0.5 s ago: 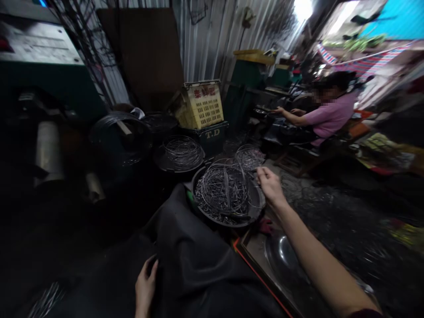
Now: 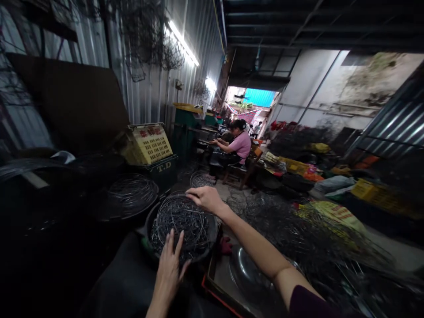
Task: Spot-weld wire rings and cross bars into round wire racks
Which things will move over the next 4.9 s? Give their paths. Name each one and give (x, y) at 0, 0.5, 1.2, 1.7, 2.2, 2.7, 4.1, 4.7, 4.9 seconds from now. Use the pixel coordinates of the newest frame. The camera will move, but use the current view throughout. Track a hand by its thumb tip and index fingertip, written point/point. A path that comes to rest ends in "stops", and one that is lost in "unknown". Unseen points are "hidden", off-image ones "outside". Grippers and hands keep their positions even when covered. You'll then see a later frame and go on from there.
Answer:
round wire rack: (182, 221) (182, 220) (194, 204) (187, 199) (162, 168) outside outside outside outside
left hand: (184, 255)/(182, 233) (182, 247)/(184, 227) (186, 243)/(185, 224) (188, 238)/(180, 222) (184, 240)/(169, 226) unknown
right hand: (187, 198)/(185, 196) (185, 193)/(185, 193) (203, 180)/(201, 178) (193, 177)/(189, 178) (163, 148)/(161, 147) (83, 243)/(77, 244) unknown

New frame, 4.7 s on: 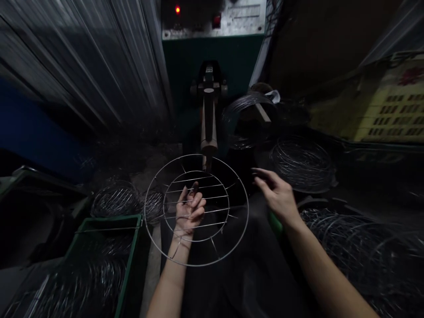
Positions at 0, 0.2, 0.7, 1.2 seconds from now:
round wire rack: (197, 208) (195, 204) (192, 199) (194, 207)
left hand: (186, 188)/(197, 182) (186, 183)/(199, 178) (194, 177)/(195, 182) (202, 182)/(200, 180)
right hand: (258, 181)/(254, 171) (228, 169)/(225, 159) (220, 167)/(220, 167) (220, 170)/(224, 173)

